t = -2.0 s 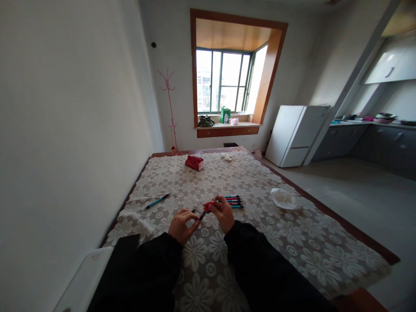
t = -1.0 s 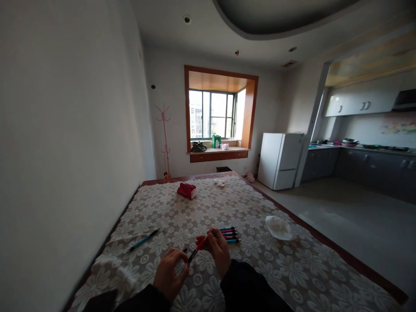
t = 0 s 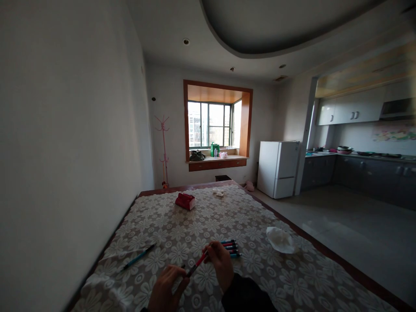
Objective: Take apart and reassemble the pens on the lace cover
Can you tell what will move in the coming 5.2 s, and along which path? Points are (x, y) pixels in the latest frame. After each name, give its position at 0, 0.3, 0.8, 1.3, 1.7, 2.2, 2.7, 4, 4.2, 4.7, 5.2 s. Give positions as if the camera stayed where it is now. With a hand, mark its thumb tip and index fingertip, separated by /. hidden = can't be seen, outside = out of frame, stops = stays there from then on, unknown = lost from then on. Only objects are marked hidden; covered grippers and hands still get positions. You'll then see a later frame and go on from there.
right hand: (208, 247)/(208, 249) (207, 249)/(207, 252) (207, 249)/(207, 254) (208, 250)/(208, 253) (208, 249)/(208, 253) (207, 251)/(207, 255) (207, 251)/(207, 255) (205, 254)/(204, 258) (204, 259)/(202, 266) (205, 258)/(203, 261) (204, 256)/(200, 262)

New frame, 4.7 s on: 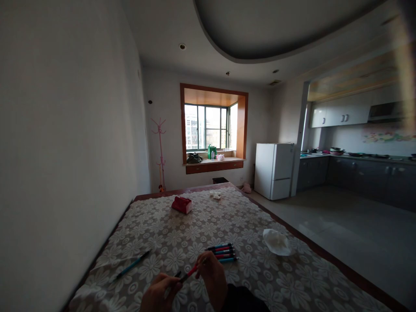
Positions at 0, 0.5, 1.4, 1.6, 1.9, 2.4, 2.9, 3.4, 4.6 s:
red pen with black grip: (190, 272) (192, 273) (191, 272) (191, 272) (192, 270) (192, 269) (192, 269) (193, 269) (185, 283)
left hand: (180, 283)/(180, 281) (182, 286)/(182, 287) (185, 291)/(183, 292) (183, 289)/(183, 290) (183, 288)/(184, 287) (184, 286)/(185, 285) (183, 285)/(183, 286) (183, 287)/(183, 291) (182, 284)/(183, 284)
right hand: (201, 263)/(199, 266) (200, 261)/(196, 268) (194, 268)/(193, 270) (193, 269)/(192, 269) (193, 268)/(193, 269) (195, 267)/(194, 268) (195, 267)/(194, 269) (197, 265)/(196, 267) (184, 292)/(182, 297)

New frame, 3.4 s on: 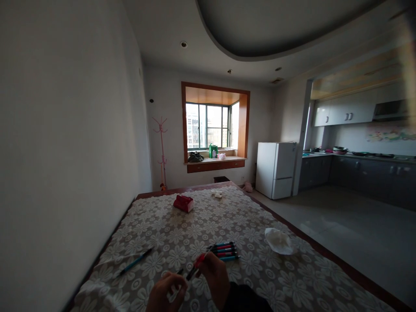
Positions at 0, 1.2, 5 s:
red pen with black grip: (195, 268) (187, 282) hidden
right hand: (199, 264)/(198, 266) (186, 290)/(184, 295) (188, 290)/(187, 291)

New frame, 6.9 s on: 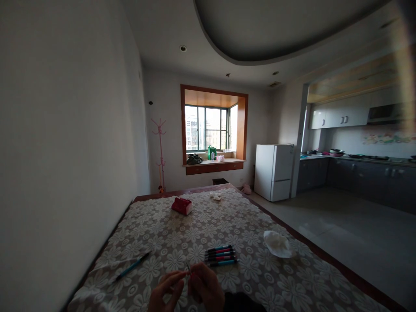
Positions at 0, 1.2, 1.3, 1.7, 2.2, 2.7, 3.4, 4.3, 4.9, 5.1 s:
red pen with black grip: (191, 276) (191, 274) (191, 273) (190, 278) (189, 280) (190, 280) (190, 283) (189, 281) (188, 285) (188, 286)
small black pen tip: hidden (170, 271) (171, 268) (173, 269) (176, 272) (176, 275) (178, 278) (179, 277) (182, 284) (182, 286)
left hand: (183, 283)/(186, 275) (169, 278)/(174, 266) (168, 278)/(174, 265) (169, 280)/(177, 266) (169, 282)/(179, 272) (168, 285)/(179, 274) (166, 288)/(179, 277) (168, 287)/(180, 277) (178, 288)/(185, 281) (180, 291)/(185, 285)
right hand: (194, 275)/(190, 276) (192, 273)/(190, 276) (191, 275)/(189, 278) (191, 277)/(187, 282) (191, 281)/(187, 283) (192, 281)/(188, 283) (192, 282)/(188, 284) (192, 283)/(187, 285) (191, 287)/(186, 286) (191, 290)/(187, 288)

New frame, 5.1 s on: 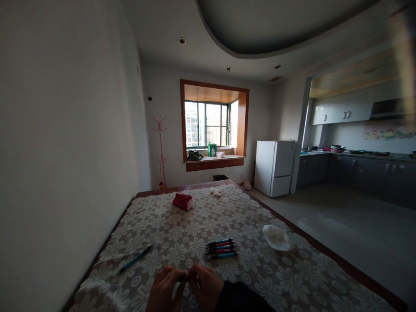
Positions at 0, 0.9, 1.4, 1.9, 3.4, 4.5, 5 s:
red pen with black grip: (190, 277) (190, 275) (190, 275) (191, 274) (191, 274) (190, 279) (182, 272)
left hand: (182, 281)/(187, 276) (185, 279)/(186, 278) (185, 280)/(186, 279) (183, 275)/(182, 280) (181, 273)/(180, 280) (180, 272)/(179, 291) unknown
right hand: (193, 281)/(189, 279) (191, 277)/(189, 279) (193, 279)/(191, 278) (193, 280)/(191, 277) (193, 279)/(191, 276) (187, 282)/(191, 280) (191, 270)/(192, 268)

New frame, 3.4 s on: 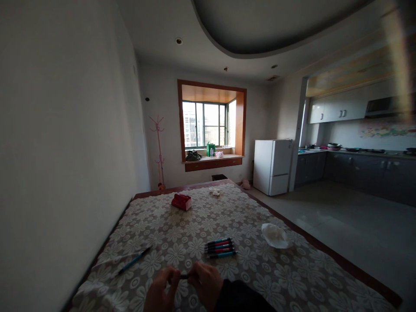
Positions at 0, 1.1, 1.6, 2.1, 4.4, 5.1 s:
red pen with black grip: (190, 276) (189, 281) (181, 274) (178, 274) (179, 277) (178, 279)
left hand: (180, 276)/(179, 283) (178, 275)/(178, 294) unknown
right hand: (191, 282)/(189, 278) (185, 284)/(189, 282) (190, 272)/(191, 270) (190, 270)/(192, 274) (193, 270)/(193, 278) (193, 270)/(193, 282)

